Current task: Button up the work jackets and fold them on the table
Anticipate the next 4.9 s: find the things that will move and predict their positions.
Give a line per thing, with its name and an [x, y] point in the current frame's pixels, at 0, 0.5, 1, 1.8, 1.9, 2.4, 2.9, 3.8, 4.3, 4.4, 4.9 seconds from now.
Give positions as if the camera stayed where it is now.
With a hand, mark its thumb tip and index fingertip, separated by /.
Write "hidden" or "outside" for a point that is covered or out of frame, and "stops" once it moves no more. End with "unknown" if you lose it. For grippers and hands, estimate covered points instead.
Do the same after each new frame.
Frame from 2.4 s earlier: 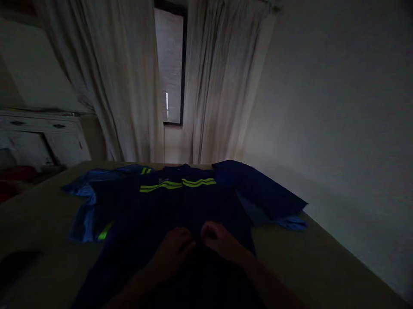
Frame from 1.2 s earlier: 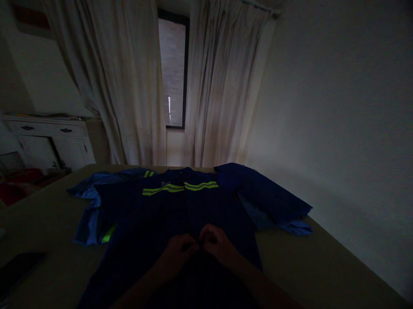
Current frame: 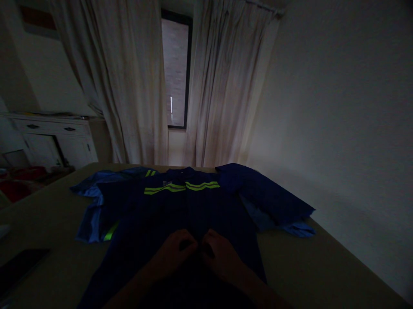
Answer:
left hand: [196, 248]/[197, 249] [190, 263]/[193, 259] [189, 259]/[192, 257] [191, 258]/[192, 259] [192, 257]/[193, 259] [192, 258]/[194, 260] [193, 259]/[194, 260] [190, 261]/[193, 264] [189, 264]/[192, 261] [190, 264]/[194, 256] [189, 264]/[192, 263]
right hand: [204, 254]/[202, 250] [205, 243]/[199, 241] [207, 240]/[203, 236] [208, 253]/[208, 253] [206, 254]/[207, 253] [211, 253]/[200, 242] [207, 249]/[212, 255] [199, 263]/[197, 260] [199, 261]/[197, 259] [198, 260]/[196, 261] [198, 253]/[199, 262]

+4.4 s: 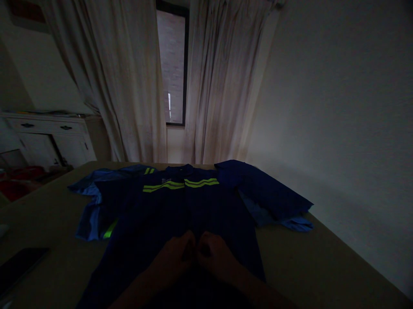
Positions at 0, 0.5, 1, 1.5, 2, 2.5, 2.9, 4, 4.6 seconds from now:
left hand: [190, 259]/[194, 252] [189, 259]/[192, 258] [189, 261]/[191, 262] [190, 260]/[191, 257] [192, 258]/[192, 256] [188, 262]/[192, 257] [190, 258]/[190, 262] [189, 262]/[189, 259] [189, 258]/[190, 254]

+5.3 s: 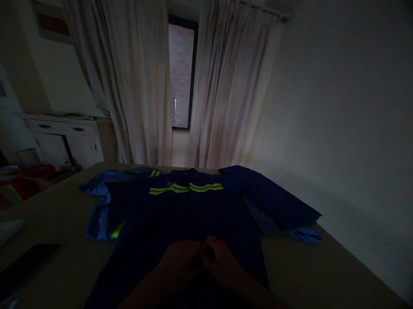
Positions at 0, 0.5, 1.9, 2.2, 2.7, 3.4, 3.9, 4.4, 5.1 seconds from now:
left hand: [193, 263]/[195, 261] [196, 247]/[198, 232] [194, 230]/[193, 231] [195, 229]/[194, 231] [193, 230]/[193, 231] [190, 231]/[193, 228] [192, 225]/[195, 227] stops
right hand: [200, 256]/[201, 256] [202, 252]/[204, 248] [199, 234]/[205, 225] [207, 229]/[208, 216] [203, 224]/[203, 225] [198, 225]/[197, 225] stops

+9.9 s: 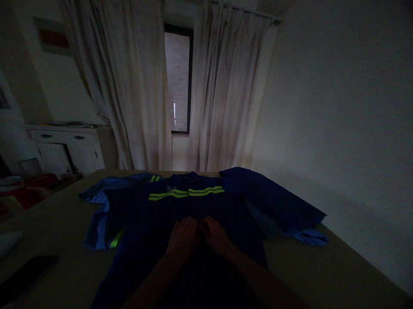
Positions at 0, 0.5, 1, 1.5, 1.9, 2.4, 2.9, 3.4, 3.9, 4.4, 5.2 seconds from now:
navy work jacket with neon chest stripes: [191, 233] [191, 233] [192, 244] [195, 247] stops
left hand: [195, 230]/[196, 229] [195, 229]/[196, 229] [200, 261]/[201, 240] [195, 230]/[199, 229] [194, 228]/[197, 230] [195, 232]/[197, 232] [194, 229]/[197, 231] [194, 230]/[198, 230] [191, 230]/[195, 232] [194, 228]/[195, 233] [196, 228]/[196, 233]
right hand: [201, 226]/[200, 228] [201, 225]/[198, 227] [199, 234]/[202, 230] [205, 228]/[204, 230] [203, 229]/[201, 227] [200, 227]/[201, 227] [200, 228]/[201, 228] stops

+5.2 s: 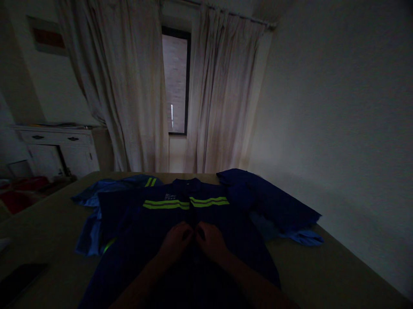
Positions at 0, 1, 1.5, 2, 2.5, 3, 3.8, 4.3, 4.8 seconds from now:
navy work jacket with neon chest stripes: [191, 250] [191, 251] [191, 250] [191, 250] [190, 258] [188, 261] [185, 260] [185, 256] [182, 248]
left hand: [193, 231]/[193, 236] [190, 234]/[192, 235] [189, 233]/[191, 234] [189, 232]/[193, 232] [193, 246]/[191, 229] [188, 214]/[190, 214] [183, 212]/[188, 205] [187, 210]/[188, 201] [186, 199]/[188, 196]
right hand: [196, 233]/[194, 232] [195, 235]/[193, 232] [195, 233]/[194, 233] [194, 226]/[193, 230] [199, 233]/[197, 233] [197, 222]/[193, 221] [184, 231]/[185, 235] outside unknown

